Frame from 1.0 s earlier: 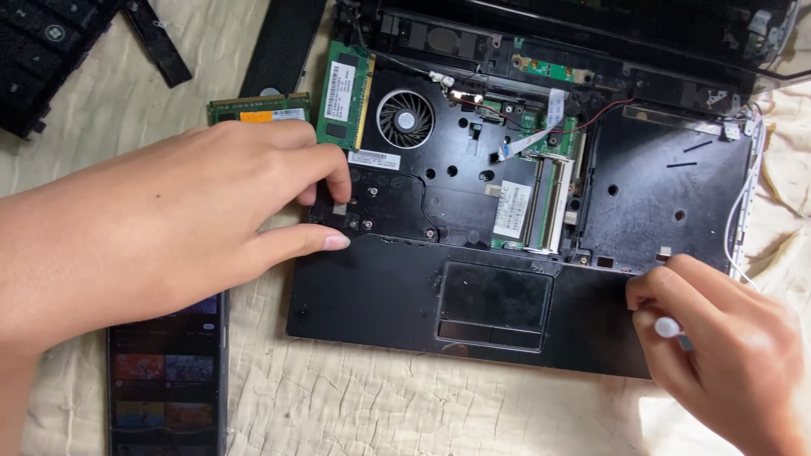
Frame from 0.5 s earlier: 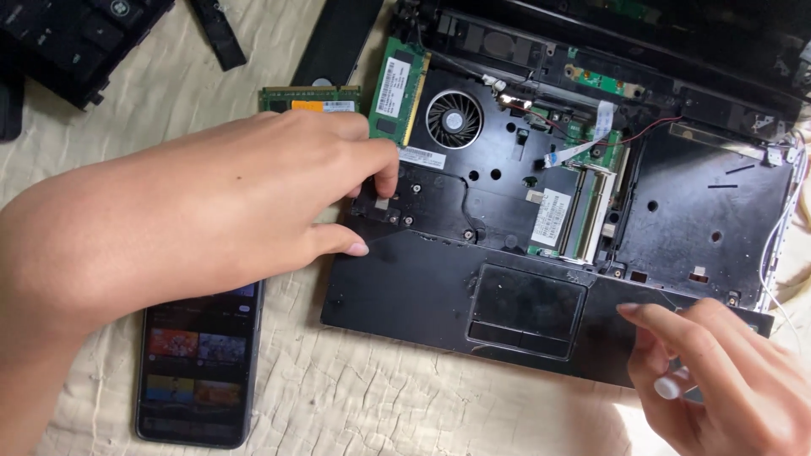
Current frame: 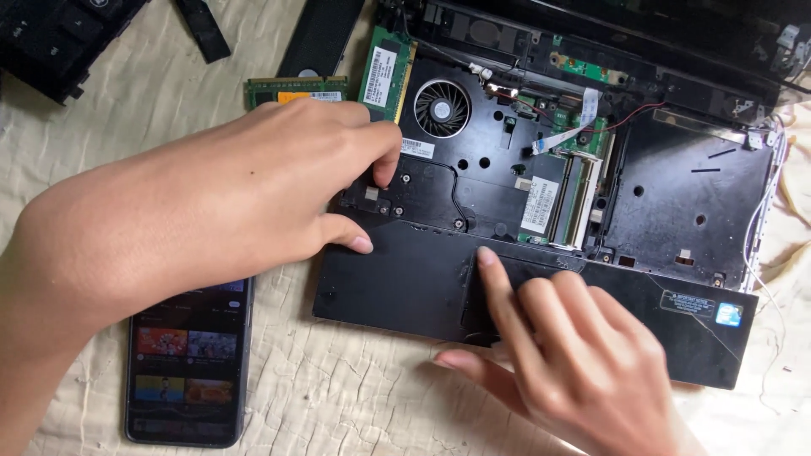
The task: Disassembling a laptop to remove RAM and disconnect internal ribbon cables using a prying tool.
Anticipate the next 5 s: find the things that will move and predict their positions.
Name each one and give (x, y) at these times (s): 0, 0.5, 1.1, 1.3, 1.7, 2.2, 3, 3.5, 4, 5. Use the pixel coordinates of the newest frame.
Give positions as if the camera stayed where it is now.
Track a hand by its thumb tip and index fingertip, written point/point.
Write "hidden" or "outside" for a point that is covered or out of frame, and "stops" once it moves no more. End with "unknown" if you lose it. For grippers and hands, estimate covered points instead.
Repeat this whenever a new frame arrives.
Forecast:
small white-handled prying tool: hidden hidden hidden hidden hidden (566, 402) (553, 343) outside hidden hidden
left hand: (362, 251)/(366, 199) (361, 257)/(367, 195) (366, 253)/(366, 189) (365, 254)/(370, 194) (368, 250)/(368, 190) (371, 251)/(365, 200) (372, 252)/(373, 197) (371, 247)/(368, 191) (370, 247)/(372, 184) (359, 253)/(364, 185)
right hand: (434, 354)/(491, 249) (525, 364)/(593, 418) (457, 376)/(491, 257) (471, 386)/(491, 276) (485, 373)/(489, 281) (489, 384)/(487, 303) (486, 364)/(487, 259) outside/(506, 450) unknown

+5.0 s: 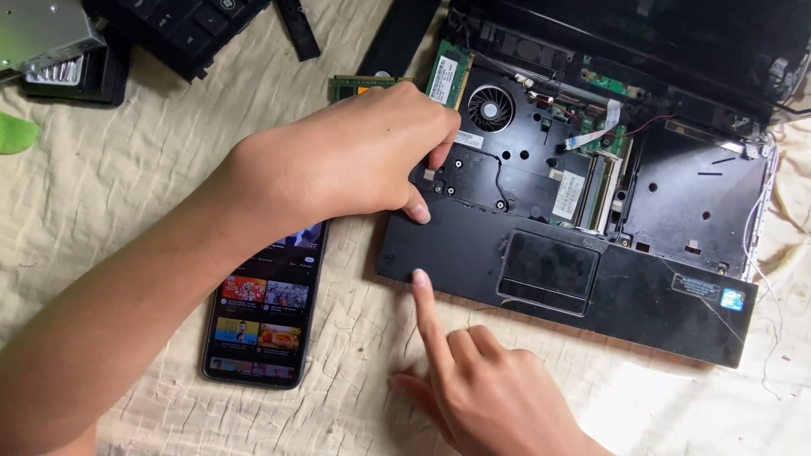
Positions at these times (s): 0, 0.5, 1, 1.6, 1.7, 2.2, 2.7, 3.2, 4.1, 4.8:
small white-handled prying tool: hidden hidden hidden hidden hidden (576, 319) (572, 304) (549, 296) (435, 258) (703, 378)
left hand: (418, 224)/(425, 167) (419, 223)/(425, 166) (419, 223)/(422, 170) (423, 223)/(423, 171) (423, 222)/(425, 171) (408, 211)/(417, 174) (396, 218)/(404, 180) (388, 217)/(396, 182) (379, 205)/(405, 178) (368, 214)/(378, 199)
right hand: (396, 379)/(419, 282) (392, 362)/(403, 280) (412, 377)/(453, 287) (504, 368)/(506, 311) (508, 358)/(528, 334) (513, 313)/(573, 330) (507, 306)/(579, 331) (485, 300)/(577, 330) (399, 289)/(482, 296) (606, 334)/(620, 335)

